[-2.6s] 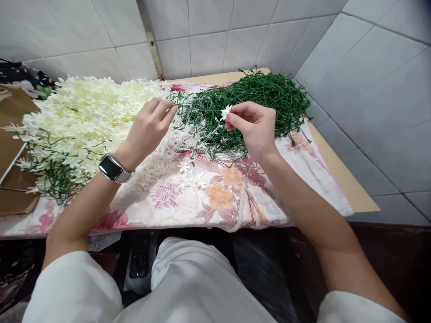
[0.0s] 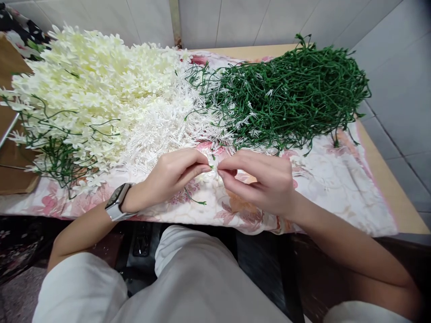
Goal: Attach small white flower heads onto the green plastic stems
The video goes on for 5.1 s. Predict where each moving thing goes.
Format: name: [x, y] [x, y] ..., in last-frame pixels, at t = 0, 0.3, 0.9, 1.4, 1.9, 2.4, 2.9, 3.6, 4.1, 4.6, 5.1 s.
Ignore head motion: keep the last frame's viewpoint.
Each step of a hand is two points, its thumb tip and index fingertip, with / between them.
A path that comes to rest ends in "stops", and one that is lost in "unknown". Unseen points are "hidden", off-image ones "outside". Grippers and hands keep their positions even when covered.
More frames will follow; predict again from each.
small white flower head: [216, 165] [216, 164] [216, 166] [212, 169] [210, 167] [206, 173] [211, 165] [202, 160] hidden hidden hidden
thin green plastic stem: [191, 193] [194, 182] [199, 189] [197, 191] [193, 186] [192, 191] [195, 184] [186, 175] stops
small white flower head: hidden hidden hidden hidden hidden hidden hidden hidden [204, 174] [207, 163] [198, 152]
left hand: [208, 168]/[206, 170] [207, 168]/[212, 167] [207, 168]/[209, 170] [205, 170]/[208, 172] [213, 163]/[194, 156] [204, 171]/[188, 170] [209, 164]/[199, 158] [191, 151]/[191, 139] [187, 153]/[190, 152] [209, 160]/[215, 153] [198, 153]/[201, 144]
right hand: [224, 169]/[219, 177] [223, 165]/[217, 172] [223, 167]/[220, 175] [216, 167]/[214, 170] [214, 165]/[213, 165] [211, 171]/[209, 175] [216, 164]/[214, 166] [225, 149]/[226, 153] [206, 162]/[206, 165] [213, 165]/[208, 167] [219, 155]/[215, 156]

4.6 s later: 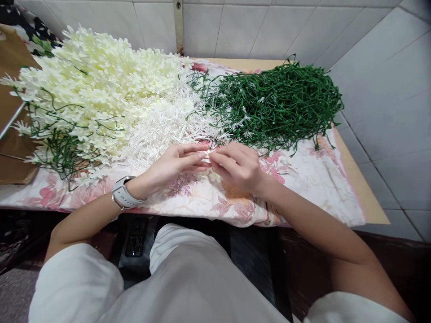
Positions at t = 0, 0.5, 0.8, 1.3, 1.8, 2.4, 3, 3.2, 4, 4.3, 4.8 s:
thin green plastic stem: [188, 167] [188, 167] [188, 167] [188, 167] [188, 167] [188, 167] [188, 167] [188, 167] [193, 168] [194, 168] [196, 158]
small white flower head: [207, 158] [199, 148] [201, 150] [204, 156] [205, 157] [206, 157] [209, 154] [209, 156] [210, 151] [216, 145] [211, 155]
left hand: [209, 154]/[214, 149] [199, 149]/[201, 140] [203, 152]/[206, 144] [208, 158]/[210, 149] [206, 161]/[209, 149] [205, 162]/[209, 150] [206, 155]/[205, 152] [207, 156]/[207, 153] [205, 153]/[202, 140] [197, 169]/[195, 169] [200, 158]/[198, 158]
right hand: [212, 160]/[207, 162] [216, 153]/[213, 154] [219, 153]/[215, 153] [214, 159]/[205, 158] [215, 157]/[207, 158] [214, 158]/[207, 158] [216, 154]/[211, 152] [212, 158]/[209, 154] [210, 155]/[212, 153] [215, 148]/[218, 146] [217, 155]/[212, 158]

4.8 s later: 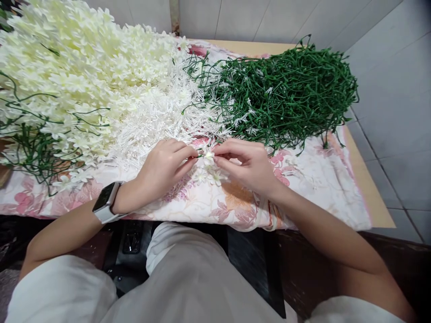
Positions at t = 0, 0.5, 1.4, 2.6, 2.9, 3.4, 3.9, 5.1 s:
thin green plastic stem: [192, 159] [195, 161] [195, 162] [195, 163] [196, 158] [111, 62] hidden hidden
small white flower head: [209, 156] [207, 157] [204, 163] [202, 163] [204, 158] hidden hidden hidden
left hand: [196, 159]/[195, 159] [198, 162]/[197, 162] [197, 162]/[193, 158] [197, 162]/[184, 162] [201, 157]/[184, 157] [110, 62]/[78, 61] [108, 105]/[108, 91] [198, 170]/[200, 175]
right hand: [216, 156]/[211, 160] [215, 158]/[210, 163] [209, 163]/[206, 166] [205, 163]/[204, 164] [207, 158]/[205, 159] [223, 141]/[221, 148] [223, 143]/[222, 151] [228, 142]/[229, 148]

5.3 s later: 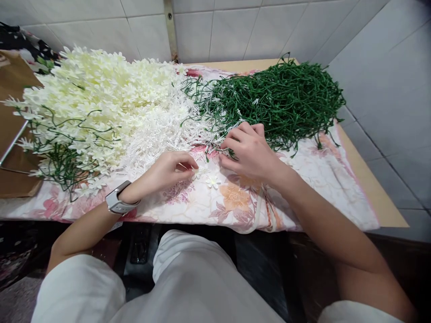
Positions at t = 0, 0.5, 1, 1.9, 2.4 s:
small white flower head: [198, 170] [173, 134] [187, 146] [201, 162] [203, 163]
left hand: [195, 172]/[198, 171] [171, 138]/[175, 135] [185, 147]/[186, 144] [203, 162]/[198, 161] [202, 160]/[201, 161]
right hand: [222, 152]/[224, 153] [211, 152]/[204, 153] [212, 153]/[213, 157] [207, 162]/[205, 166] [208, 164]/[206, 169]

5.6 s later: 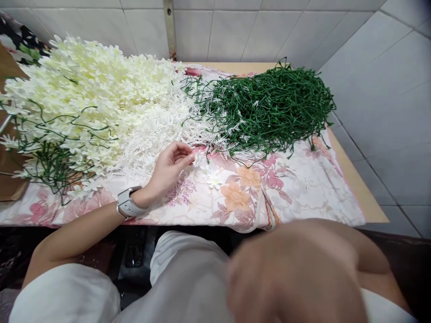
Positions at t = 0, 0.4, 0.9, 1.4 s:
right hand: [212, 236]/[231, 227] [201, 160]/[200, 163] [207, 160]/[202, 164] [206, 157]/[201, 160]

